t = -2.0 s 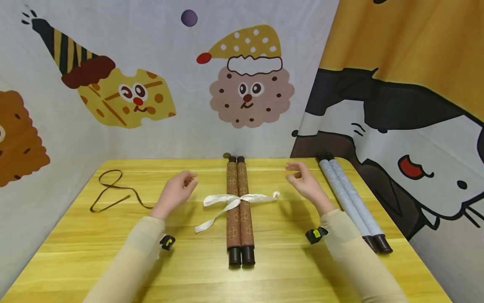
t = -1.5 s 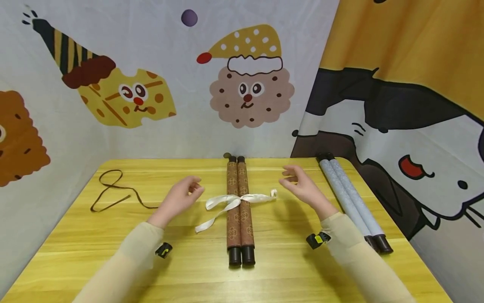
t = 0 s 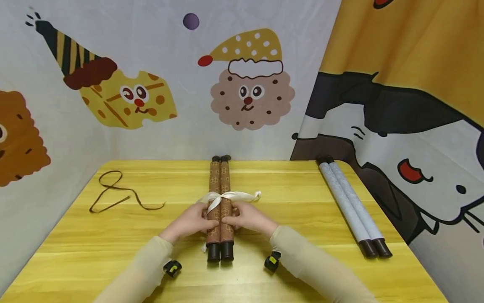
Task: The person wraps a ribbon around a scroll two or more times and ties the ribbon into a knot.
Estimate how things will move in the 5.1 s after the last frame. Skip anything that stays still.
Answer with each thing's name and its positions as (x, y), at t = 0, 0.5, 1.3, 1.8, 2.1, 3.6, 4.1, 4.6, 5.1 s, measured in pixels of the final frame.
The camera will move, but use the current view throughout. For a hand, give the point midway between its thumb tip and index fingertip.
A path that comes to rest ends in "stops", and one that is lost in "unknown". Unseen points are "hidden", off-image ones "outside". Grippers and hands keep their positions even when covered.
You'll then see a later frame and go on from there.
brown scroll tied with white ribbon: (220, 204) (193, 201) (176, 204) stops
thin brown ribbon: (113, 189) (113, 189) (113, 189) (113, 189) (113, 189) (118, 174) (132, 179) (158, 173) (182, 170)
left hand: (217, 221) (185, 219) (166, 223) (154, 206) (141, 192) (134, 189) (143, 156) (171, 138) (202, 147)
right hand: (225, 216) (195, 214) (180, 221) (187, 210) (195, 204) (227, 195) (230, 187) (224, 169) (211, 168)

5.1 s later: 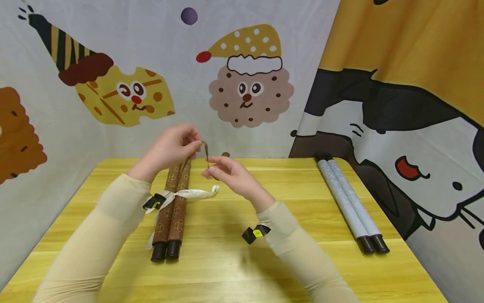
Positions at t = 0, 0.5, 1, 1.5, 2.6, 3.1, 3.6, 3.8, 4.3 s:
thin brown ribbon: (181, 168) (184, 179) (223, 161) (251, 185) (247, 197) stops
left hand: (201, 145) (216, 158) (210, 174) (206, 204) (185, 196) (184, 190) (177, 183) (175, 186) (173, 190)
right hand: (210, 166) (247, 147) (304, 119) (334, 124) (326, 196) (334, 190) (352, 185) (349, 193) (343, 199)

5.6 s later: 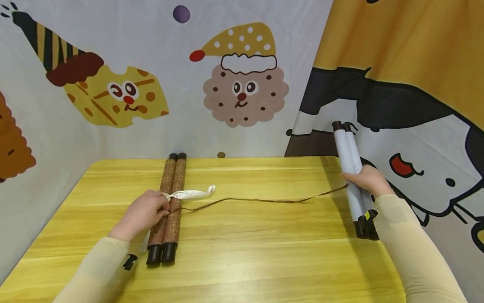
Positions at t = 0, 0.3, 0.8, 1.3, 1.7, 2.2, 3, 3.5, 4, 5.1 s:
light blue scroll: (355, 178) (373, 171) (349, 177) (293, 193) (266, 201) (253, 200) (244, 201) stops
thin brown ribbon: (250, 199) (249, 207) (249, 208) (249, 207) (248, 208) (239, 208) (258, 208) stops
left hand: (168, 213) (164, 207) (162, 201) (165, 200) (169, 202) (169, 204) (169, 204) (167, 205) (165, 205) (163, 201)
right hand: (355, 176) (373, 170) (347, 173) (291, 191) (265, 200) (248, 190) (250, 177) (277, 175) (315, 187) (343, 198)

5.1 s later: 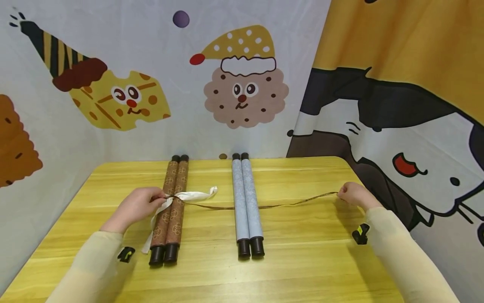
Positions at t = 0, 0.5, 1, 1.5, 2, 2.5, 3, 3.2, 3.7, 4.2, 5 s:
thin brown ribbon: (260, 207) (259, 205) (259, 204) (260, 202) (256, 187) (233, 185) (223, 195) (224, 196) (237, 185) (246, 191) (251, 190)
left hand: (165, 202) (168, 193) (174, 183) (185, 168) (188, 167) (188, 174) (192, 172) (195, 172) (190, 170) (206, 175) (248, 186)
right hand: (345, 198) (345, 178) (345, 170) (323, 140) (261, 126) (222, 166) (210, 177) (205, 183) (233, 164) (272, 162) (278, 162)

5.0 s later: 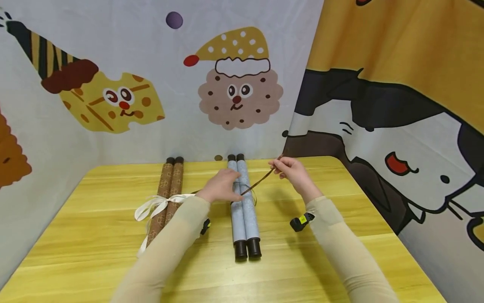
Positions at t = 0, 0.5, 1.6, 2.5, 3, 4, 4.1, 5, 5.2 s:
left hand: (243, 187) (241, 193) (238, 188) (240, 186) (234, 190) (241, 186) (239, 183) (234, 182) (235, 183)
right hand: (273, 163) (271, 163) (264, 160) (251, 168) (263, 176) (266, 184) (266, 183) (255, 200) (253, 202)

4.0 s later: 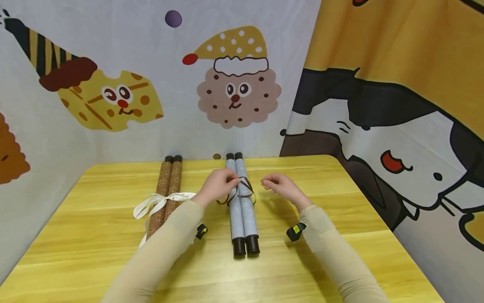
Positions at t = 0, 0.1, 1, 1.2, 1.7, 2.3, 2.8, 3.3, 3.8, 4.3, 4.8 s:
thin brown ribbon: (244, 185) (244, 184) (241, 183) (242, 183) (242, 181) (243, 183) (241, 194) (241, 198) stops
left hand: (239, 184) (238, 181) (232, 180) (233, 181) (231, 182) (232, 182) (223, 191) (216, 196) (217, 195) (221, 188) (231, 182)
right hand: (264, 182) (264, 181) (253, 198) (251, 199) (262, 187) (280, 177) (300, 190) (301, 200) stops

